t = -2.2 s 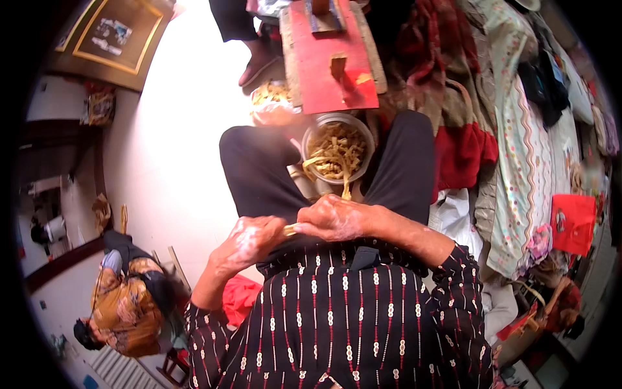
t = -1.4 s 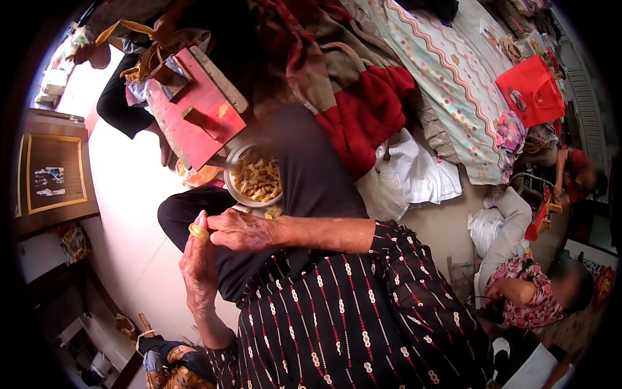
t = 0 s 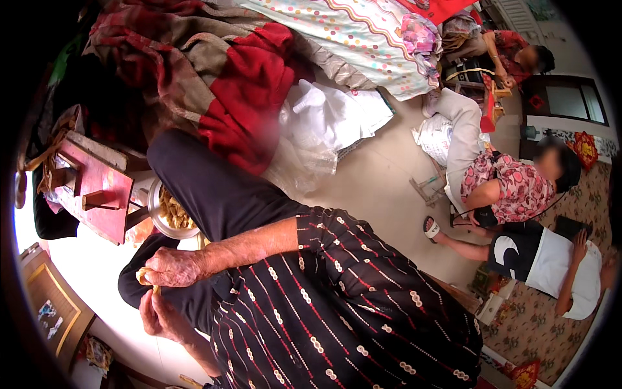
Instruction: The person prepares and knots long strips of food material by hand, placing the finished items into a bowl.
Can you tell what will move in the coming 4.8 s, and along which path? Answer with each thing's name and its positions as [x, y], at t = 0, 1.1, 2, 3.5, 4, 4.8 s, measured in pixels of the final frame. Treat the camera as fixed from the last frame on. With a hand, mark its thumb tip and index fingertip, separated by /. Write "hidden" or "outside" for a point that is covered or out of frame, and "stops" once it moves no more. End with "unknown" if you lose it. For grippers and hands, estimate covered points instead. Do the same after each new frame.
long yellow tofu skin strip: [144, 276] [163, 272] [171, 272] [176, 273] [168, 304] [107, 203]
left hand: [151, 294]/[147, 289] [168, 281]/[161, 273] [172, 281]/[172, 276] [192, 288]/[162, 270] [169, 322]/[169, 318] [102, 214]/[108, 214]
right hand: [151, 287]/[151, 279] [174, 277]/[166, 276] [175, 278]/[169, 273] [179, 267]/[180, 264] [175, 293]/[174, 288] [107, 195]/[117, 191]

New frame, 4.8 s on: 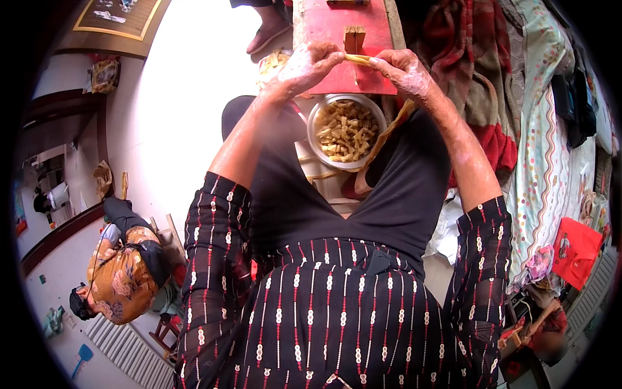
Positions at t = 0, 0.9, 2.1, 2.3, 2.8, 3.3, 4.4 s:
long yellow tofu skin strip: [359, 59] [357, 168] [304, 226] [263, 208] [298, 150] [321, 158] [324, 174]
left hand: [346, 57]/[338, 60] [321, 156]/[325, 129] [287, 237]/[272, 234] [232, 214]/[227, 218] [298, 166]/[315, 146] [323, 186]/[331, 181] [321, 190]/[328, 179]
right hand: [371, 60]/[375, 72] [370, 178]/[367, 174] [320, 232]/[330, 229] [293, 219]/[292, 217] [309, 175]/[308, 168] [315, 176]/[308, 170] [324, 196]/[329, 197]

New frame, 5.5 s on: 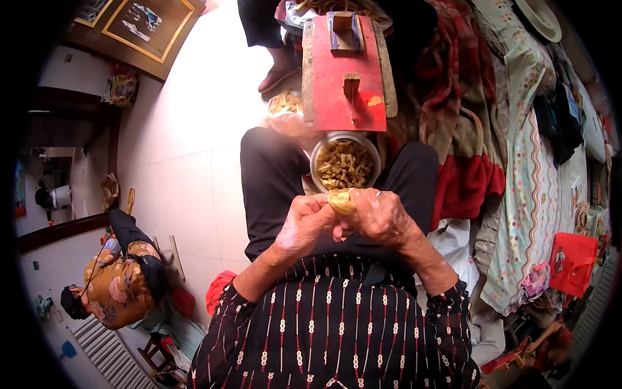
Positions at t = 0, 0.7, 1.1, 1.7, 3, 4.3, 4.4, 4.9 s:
long yellow tofu skin strip: [341, 201] [343, 222] [342, 209] [365, 217] [357, 100] [318, 232] [304, 223] [348, 205]
left hand: [337, 202]/[349, 209] [325, 229]/[320, 238] [326, 238]/[340, 190] [348, 229]/[347, 223] [346, 97]/[340, 100] [300, 230]/[303, 224] [277, 218]/[280, 212] [294, 234]/[300, 220]
right hand: [350, 214]/[354, 195] [367, 229]/[370, 219] [363, 214]/[364, 210] [374, 227]/[376, 223] [366, 103]/[369, 111] [331, 241]/[336, 236] [324, 233]/[328, 229] [306, 229]/[313, 229]

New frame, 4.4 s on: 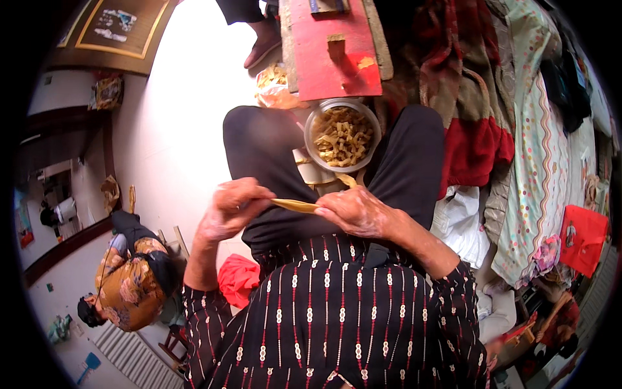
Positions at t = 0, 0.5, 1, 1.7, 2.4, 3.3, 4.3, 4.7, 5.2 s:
long yellow tofu skin strip: [296, 205] [343, 180] [232, 185] [301, 160] [333, 167] [321, 167] [332, 181] [333, 197] [336, 180]
left hand: [266, 203]/[268, 196] [287, 218]/[291, 202] [185, 182]/[194, 199] [297, 181]/[314, 164] [317, 182]/[315, 176] [318, 180]/[326, 165] [326, 186]/[342, 189] [318, 203]/[320, 213] [313, 215]/[316, 156]
right hand: [319, 214]/[324, 209] [298, 212]/[306, 210] [267, 199]/[271, 192] [303, 186]/[309, 182] [340, 171]/[335, 170] [327, 188]/[318, 178] [347, 192]/[347, 176] [356, 204]/[360, 193] [365, 187]/[363, 182]

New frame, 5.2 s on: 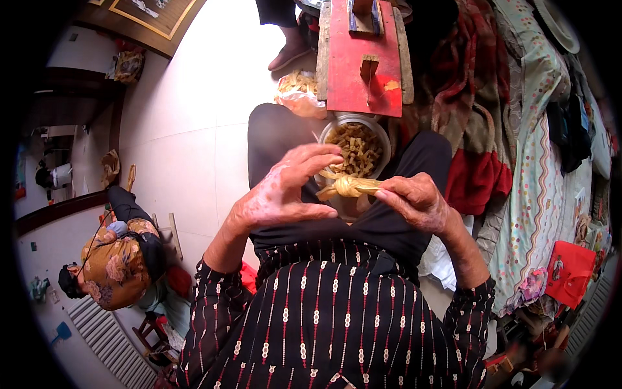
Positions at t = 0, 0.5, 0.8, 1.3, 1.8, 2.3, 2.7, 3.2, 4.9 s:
long yellow tofu skin strip: [356, 186] [379, 198] [366, 212] [364, 113] [375, 86] [392, 142] [376, 151] [360, 199] [331, 178]
left hand: [330, 216]/[342, 161] [362, 209]/[359, 201] [334, 216]/[333, 215] [341, 110]/[338, 113] [360, 83]/[353, 86] [355, 97]/[347, 100] [331, 142]/[333, 126] [326, 223]/[331, 217] [319, 204]/[333, 186]
right hand: [381, 196]/[379, 192] [388, 207]/[391, 205] [389, 218]/[391, 215] [386, 120]/[388, 126] [390, 93]/[388, 98] [397, 107]/[399, 117] [389, 158]/[389, 163] [351, 229]/[352, 223] [334, 189]/[319, 187]

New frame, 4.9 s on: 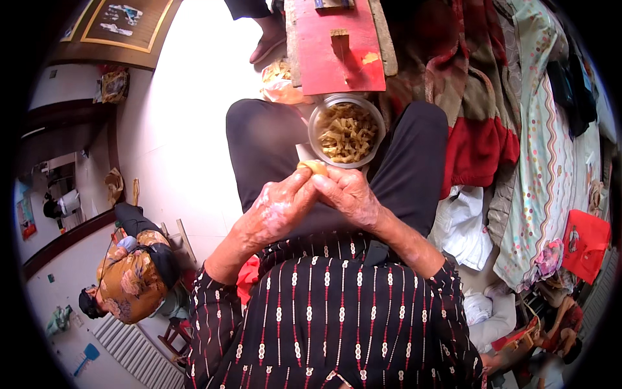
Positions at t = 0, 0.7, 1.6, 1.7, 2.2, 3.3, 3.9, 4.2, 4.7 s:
long yellow tofu skin strip: [313, 167] [315, 173] [314, 184] [312, 188] [327, 178] [338, 184] [348, 200] [328, 173] [350, 67]
left hand: [305, 196]/[316, 176] [298, 172]/[297, 156] [300, 193]/[313, 187] [305, 205]/[314, 201] [320, 187]/[332, 189] [322, 210]/[332, 171] [324, 212]/[326, 205] [299, 182]/[299, 179] [331, 70]/[325, 77]
right hand: [316, 179]/[303, 177] [320, 181]/[319, 185] [323, 196]/[317, 186] [322, 198]/[313, 186] [335, 191]/[335, 173] [352, 190]/[353, 187] [369, 203]/[370, 200] [360, 177]/[361, 174] [366, 72]/[365, 76]

